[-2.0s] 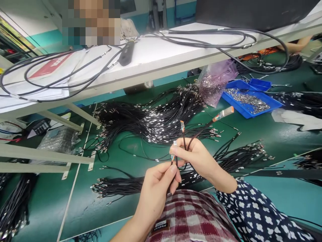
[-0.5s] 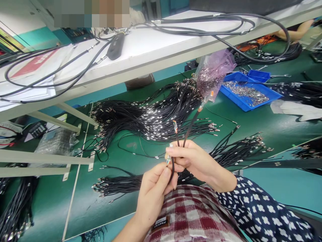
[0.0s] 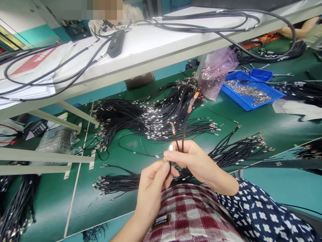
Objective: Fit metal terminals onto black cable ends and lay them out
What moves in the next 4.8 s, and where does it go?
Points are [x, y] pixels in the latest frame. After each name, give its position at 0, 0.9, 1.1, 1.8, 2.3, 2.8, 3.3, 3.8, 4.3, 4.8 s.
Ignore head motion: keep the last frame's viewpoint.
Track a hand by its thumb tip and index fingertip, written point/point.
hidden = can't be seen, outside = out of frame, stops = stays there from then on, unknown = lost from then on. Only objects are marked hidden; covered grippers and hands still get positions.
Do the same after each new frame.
few black cables with metal terminals: [175, 161] [177, 160] [177, 161] [177, 161] [175, 162] [169, 167] [168, 167] [166, 167] [164, 173] [158, 167]
left hand: [167, 162]/[176, 176] [173, 162]/[180, 168] [177, 165]/[173, 172] [171, 163]/[175, 167] [168, 157]/[174, 170] [164, 143]/[164, 151] [163, 144]/[156, 157] [166, 151]/[164, 158] [140, 141]/[145, 139] [144, 138]/[146, 152]
right hand: [164, 153]/[176, 162] [171, 147]/[168, 148] [175, 141]/[169, 144] [171, 146]/[181, 156] [168, 149]/[177, 159] [168, 167]/[181, 193] [167, 160]/[166, 165] [168, 158]/[168, 163] [164, 166]/[164, 172] [162, 173]/[159, 172]

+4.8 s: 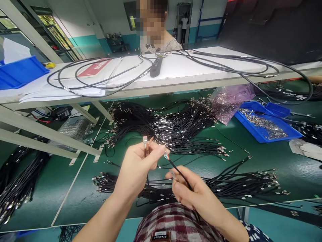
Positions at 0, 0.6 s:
left hand: [166, 146]/[164, 158] [174, 152]/[169, 167]
right hand: [173, 182]/[168, 180] [180, 169]/[174, 178]

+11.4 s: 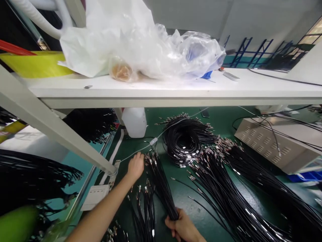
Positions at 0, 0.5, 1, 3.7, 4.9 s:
long bundle of black cables: [169, 202] [183, 211] [185, 226] hidden hidden
bundle of black cables: [145, 222] [149, 239] outside hidden hidden
right hand: [165, 221]/[170, 218] [172, 206]/[176, 205] [174, 219]/[178, 202] unknown

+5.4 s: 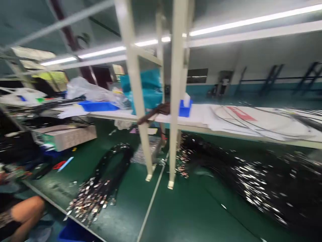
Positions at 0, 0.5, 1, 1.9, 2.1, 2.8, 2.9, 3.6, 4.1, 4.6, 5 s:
black cable with white label: hidden [290, 241] outside outside stops

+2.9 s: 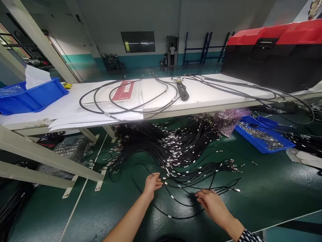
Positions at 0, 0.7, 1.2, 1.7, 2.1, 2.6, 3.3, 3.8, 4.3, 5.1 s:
single black cable with terminals: [189, 188] [195, 194] [221, 192] outside [168, 201] [176, 206] [171, 207] [169, 205] stops
left hand: [160, 171]/[163, 174] [134, 192]/[133, 190] [108, 187]/[113, 186] [136, 194]/[141, 199] [164, 217]/[170, 205] [169, 214]/[173, 216] [162, 213]/[167, 235] [161, 212]/[168, 234] [161, 214]/[170, 228] [163, 213]/[169, 235]
right hand: [198, 201]/[194, 201] [253, 165]/[255, 164] unknown

